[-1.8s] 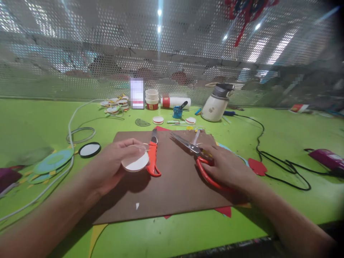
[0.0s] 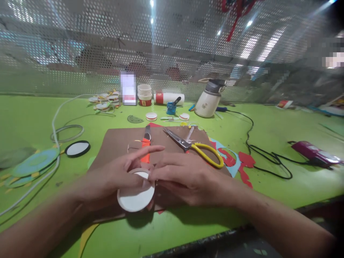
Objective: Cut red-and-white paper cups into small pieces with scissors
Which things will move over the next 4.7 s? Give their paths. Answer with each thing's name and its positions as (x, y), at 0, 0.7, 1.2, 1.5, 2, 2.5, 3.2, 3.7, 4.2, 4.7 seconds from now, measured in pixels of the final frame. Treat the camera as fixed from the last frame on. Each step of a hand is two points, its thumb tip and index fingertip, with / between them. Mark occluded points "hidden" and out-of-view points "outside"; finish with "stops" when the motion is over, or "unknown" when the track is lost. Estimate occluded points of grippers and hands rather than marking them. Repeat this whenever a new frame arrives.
red-and-white paper cup bottom: (136, 191) (159, 160) (158, 161) (152, 149) (130, 132) (129, 129) (135, 134) (137, 135) (134, 136) (137, 139)
scissors with red and yellow handles: (190, 146) (190, 146) (190, 146) (190, 146) (187, 146) (180, 147) (181, 157) (191, 153) (182, 158) (187, 158)
left hand: (156, 183)/(162, 148) (162, 166)/(160, 151) (168, 170)/(166, 155) (159, 151)/(154, 144) (136, 132)/(130, 125) (129, 131)/(127, 122) (139, 138)/(134, 127) (138, 137)/(134, 129) (138, 138)/(131, 131) (141, 141)/(134, 135)
right hand: (155, 187)/(146, 190) (164, 173)/(169, 174) (161, 172)/(165, 175) (175, 156)/(171, 153) (195, 158)/(187, 146) (185, 161)/(177, 148) (193, 166)/(178, 156) (191, 165)/(178, 152) (194, 168)/(179, 159) (199, 167)/(181, 159)

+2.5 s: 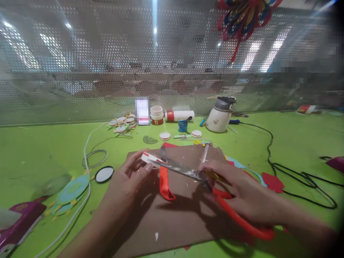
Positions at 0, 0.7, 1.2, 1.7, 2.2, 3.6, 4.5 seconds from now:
red-and-white paper cup bottom: (151, 159) (156, 163) (158, 165) (156, 165) (158, 168) stops
scissors with red and yellow handles: (202, 177) (202, 185) (213, 183) (203, 186) (207, 185) (212, 189) (209, 187)
left hand: (153, 163)/(149, 151) (161, 168)/(154, 155) (161, 168)/(155, 157) (160, 167)/(152, 159) (164, 171)/(155, 163) (167, 170)/(155, 162) (168, 171)/(158, 161)
right hand: (208, 191)/(197, 175) (214, 194)/(197, 182) (213, 194)/(198, 179) (216, 196)/(199, 185) (221, 194)/(201, 185) (227, 191)/(205, 185) (225, 186)/(202, 180)

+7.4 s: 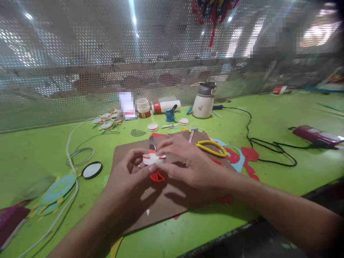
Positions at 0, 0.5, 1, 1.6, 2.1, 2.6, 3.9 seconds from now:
red-and-white paper cup bottom: (154, 159) (156, 163) (155, 161) (160, 166) (157, 163) (159, 166) (156, 160)
left hand: (163, 161)/(152, 155) (164, 165)/(156, 158) (157, 162)/(155, 157) (162, 166)/(162, 166) (163, 163)/(154, 165) (165, 164)/(154, 168) (161, 163)/(154, 154)
right hand: (162, 162)/(157, 158) (163, 161)/(160, 161) (164, 168)/(159, 163) (165, 165)/(163, 166) (165, 166)/(161, 161) (167, 167)/(162, 167) (173, 160)/(165, 149)

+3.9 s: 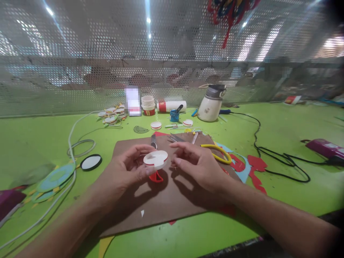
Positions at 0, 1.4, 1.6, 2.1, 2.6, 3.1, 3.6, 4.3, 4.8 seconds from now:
red-and-white paper cup bottom: (155, 159) (144, 153) (140, 150) (141, 150) (138, 148) (138, 148) (142, 150) (128, 144) (131, 145)
left hand: (161, 163)/(155, 152) (142, 149)/(142, 144) (139, 148)/(140, 146) (143, 147)/(143, 144) (145, 151)/(139, 141) (146, 149)/(137, 143) (144, 146)/(141, 143) (136, 148)/(129, 135) (142, 151)/(134, 135)
right hand: (174, 160)/(166, 149) (170, 175)/(166, 177) (168, 182)/(169, 185) (169, 186)/(172, 187) stops

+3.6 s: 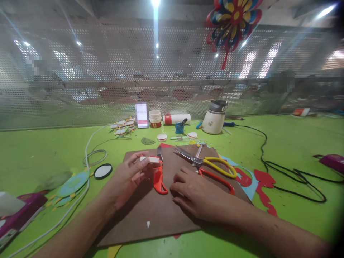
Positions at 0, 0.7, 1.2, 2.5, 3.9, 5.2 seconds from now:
red-and-white paper cup bottom: (150, 161) (137, 155) (140, 156) hidden (132, 146) (138, 140)
left hand: (152, 157)/(149, 155) (145, 159)/(138, 147) (150, 162)/(143, 147) unknown
right hand: (174, 198)/(176, 199) (174, 199)/(176, 200) (173, 198)/(175, 198) (149, 166)/(150, 159) (179, 180)/(186, 183) (205, 170)/(200, 161)

